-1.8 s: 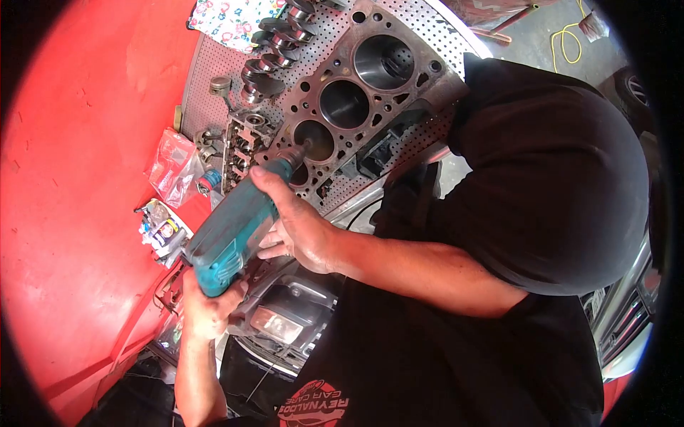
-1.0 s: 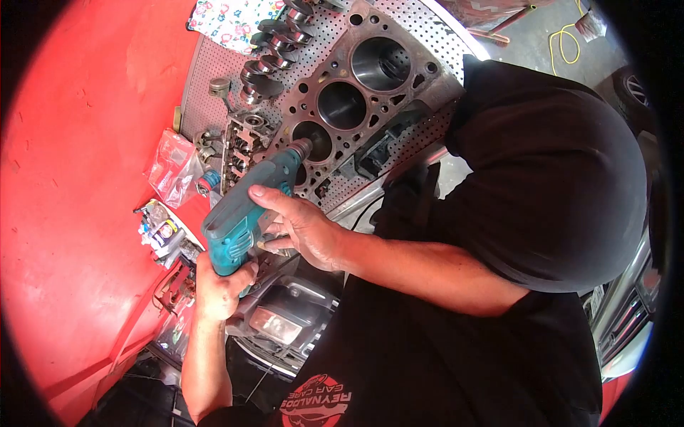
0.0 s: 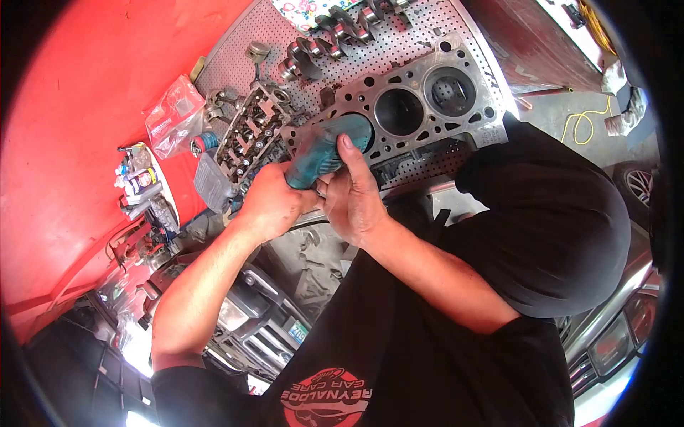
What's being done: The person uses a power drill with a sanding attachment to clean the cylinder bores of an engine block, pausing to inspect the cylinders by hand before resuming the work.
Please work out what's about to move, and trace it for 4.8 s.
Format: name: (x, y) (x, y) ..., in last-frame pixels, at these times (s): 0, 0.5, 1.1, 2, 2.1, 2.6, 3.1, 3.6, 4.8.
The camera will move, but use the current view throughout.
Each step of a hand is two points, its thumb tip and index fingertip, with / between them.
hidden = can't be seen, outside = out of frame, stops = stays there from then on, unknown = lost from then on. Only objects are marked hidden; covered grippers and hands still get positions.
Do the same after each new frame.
teal power drill with sanding attachment: (323, 149) (329, 151) (266, 196) (272, 191) (272, 188) (269, 189) (260, 193) (286, 174) (329, 147)
left hand: (312, 201)/(314, 185) (312, 200)/(318, 186) (248, 261)/(250, 246) (258, 252)/(259, 240) (259, 251)/(259, 241) (257, 254)/(257, 245) (249, 261)/(250, 245) (272, 233)/(273, 224) (311, 196)/(320, 180)
right hand: (347, 136)/(308, 145) (354, 138)/(310, 146) (306, 178)/(261, 194) (314, 163)/(265, 180) (318, 157)/(267, 174) (314, 161)/(261, 177) (300, 168)/(255, 193) (329, 144)/(276, 167) (359, 133)/(312, 146)

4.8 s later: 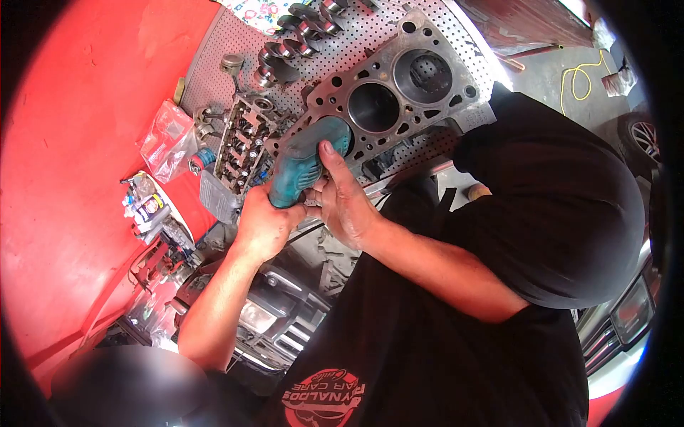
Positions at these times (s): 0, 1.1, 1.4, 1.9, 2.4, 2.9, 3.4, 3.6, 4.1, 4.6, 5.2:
teal power drill with sanding attachment: (307, 159) (246, 225) (252, 215) (252, 215) (251, 215) (251, 212) (253, 209) (260, 204) (285, 180) (306, 158) (259, 211)
left hand: (299, 210)/(306, 191) (249, 286)/(248, 270) (255, 275)/(254, 263) (256, 276)/(256, 261) (257, 275)/(257, 262) (257, 272)/(257, 259) (258, 270)/(258, 258) (263, 262)/(264, 254) (284, 234)/(289, 223) (303, 209)/(308, 199) (263, 268)/(263, 256)
right hand: (330, 142)/(290, 160) (265, 209)/(246, 215) (275, 193)/(253, 199) (275, 193)/(254, 194) (277, 192)/(254, 193) (277, 188)/(253, 189) (279, 185)/(252, 190) (284, 178)/(259, 189) (315, 156)/(279, 170) (326, 151)/(293, 163) (289, 193)/(266, 200)

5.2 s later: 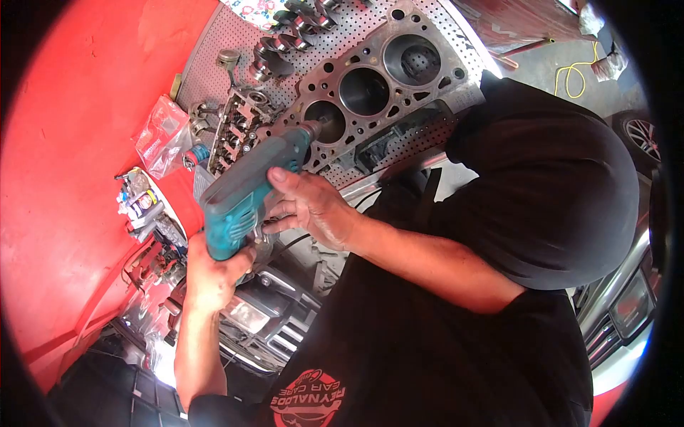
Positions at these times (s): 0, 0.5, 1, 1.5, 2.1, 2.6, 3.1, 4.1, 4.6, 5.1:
teal power drill with sanding attachment: (249, 190) (240, 200) (256, 178) (289, 147) (292, 143) (238, 196) (227, 207) (270, 163) (295, 143) (294, 145)
left hand: (251, 249)/(252, 237) (245, 262)/(245, 246) (259, 240)/(262, 229) (289, 202)/(290, 190) (290, 195)/(292, 188) (243, 262)/(241, 245) (234, 275)/(233, 259) (271, 221)/(273, 214) (291, 197)/(297, 187) (290, 198)/(294, 192)
right hand: (278, 168)/(256, 182) (267, 178)/(247, 186) (287, 154)/(264, 170) (316, 134)/(281, 155) (323, 128)/(288, 149) (266, 176)/(249, 182) (257, 185)/(241, 193) (305, 138)/(271, 157) (312, 136)/(285, 148) (321, 131)/(289, 147)

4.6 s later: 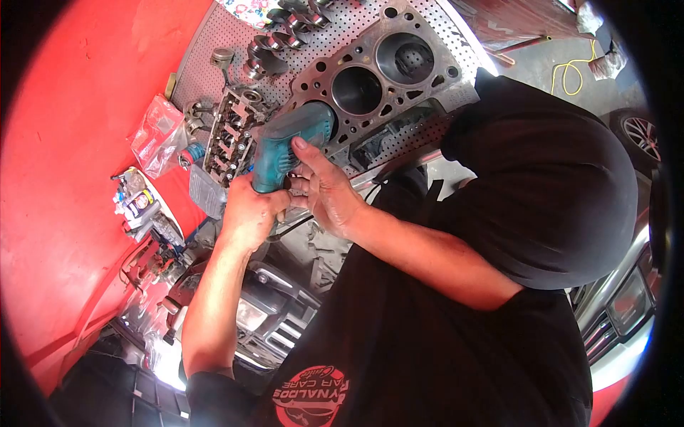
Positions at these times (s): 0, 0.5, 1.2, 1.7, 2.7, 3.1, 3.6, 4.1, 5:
teal power drill with sanding attachment: (287, 143) (287, 145) (223, 210) (223, 205) (278, 152) (289, 141) (239, 188) (225, 195) (221, 189)
left hand: (284, 197)/(290, 186) (283, 198)/(287, 191) (231, 275)/(230, 258) (230, 268)/(230, 251) (278, 208)/(290, 182) (290, 192)/(294, 184) (245, 250)/(246, 237) (232, 262)/(232, 245) (225, 256)/(225, 240)
right hand: (304, 136)/(278, 148) (313, 132)/(282, 147) (245, 195)/(234, 193) (246, 186)/(233, 190) (305, 133)/(273, 157) (307, 135)/(281, 148) (272, 158)/(253, 171) (257, 164)/(239, 182) (253, 159)/(236, 177)

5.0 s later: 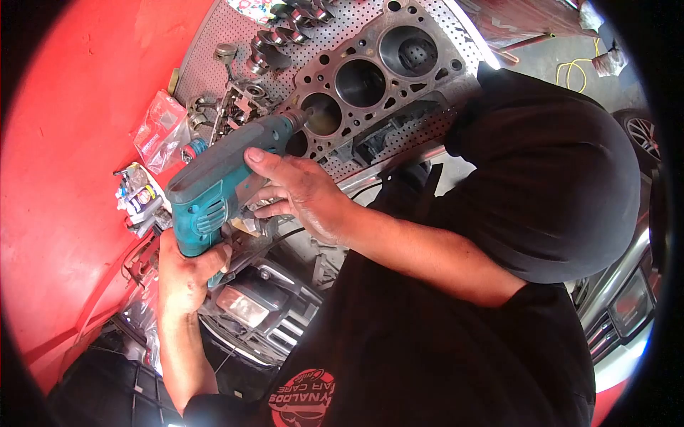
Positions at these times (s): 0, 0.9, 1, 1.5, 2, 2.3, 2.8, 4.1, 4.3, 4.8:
teal power drill with sanding attachment: (222, 179) (220, 180) (219, 181) (219, 181) (218, 182) (224, 183) (228, 187) (236, 188) (231, 186) (233, 180)
right hand: (255, 148)/(238, 169) (255, 145)/(235, 167) (253, 146)/(235, 169) (254, 148)/(237, 170) (252, 149)/(234, 170) (257, 150)/(240, 171) (262, 157)/(240, 172) (276, 159)/(250, 174) (273, 158)/(247, 174) (276, 150)/(250, 166)

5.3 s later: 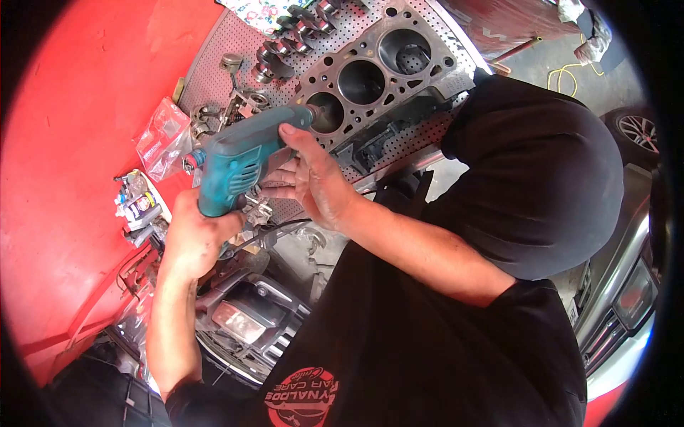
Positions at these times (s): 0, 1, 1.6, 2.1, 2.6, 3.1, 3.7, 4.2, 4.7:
teal power drill with sanding attachment: (246, 154) (246, 287) (270, 300) (280, 298) (283, 297) (284, 299) (288, 296) (292, 296) (286, 288)
left hand: (238, 219)/(238, 209) (241, 348)/(262, 299) (263, 318)/(273, 274) (272, 312)/(278, 274) (276, 310)/(283, 272) (277, 313)/(284, 275) (281, 310)/(288, 273) (285, 310)/(290, 274) (282, 301)/(291, 267)
right hand: (289, 126)/(261, 148) (219, 308)/(231, 268) (268, 264)/(257, 228) (326, 95)/(315, 69) (325, 93)/(309, 70) (303, 77)/(266, 81) (333, 74)/(311, 95) (358, 139)/(325, 119) (275, 166)/(286, 153)

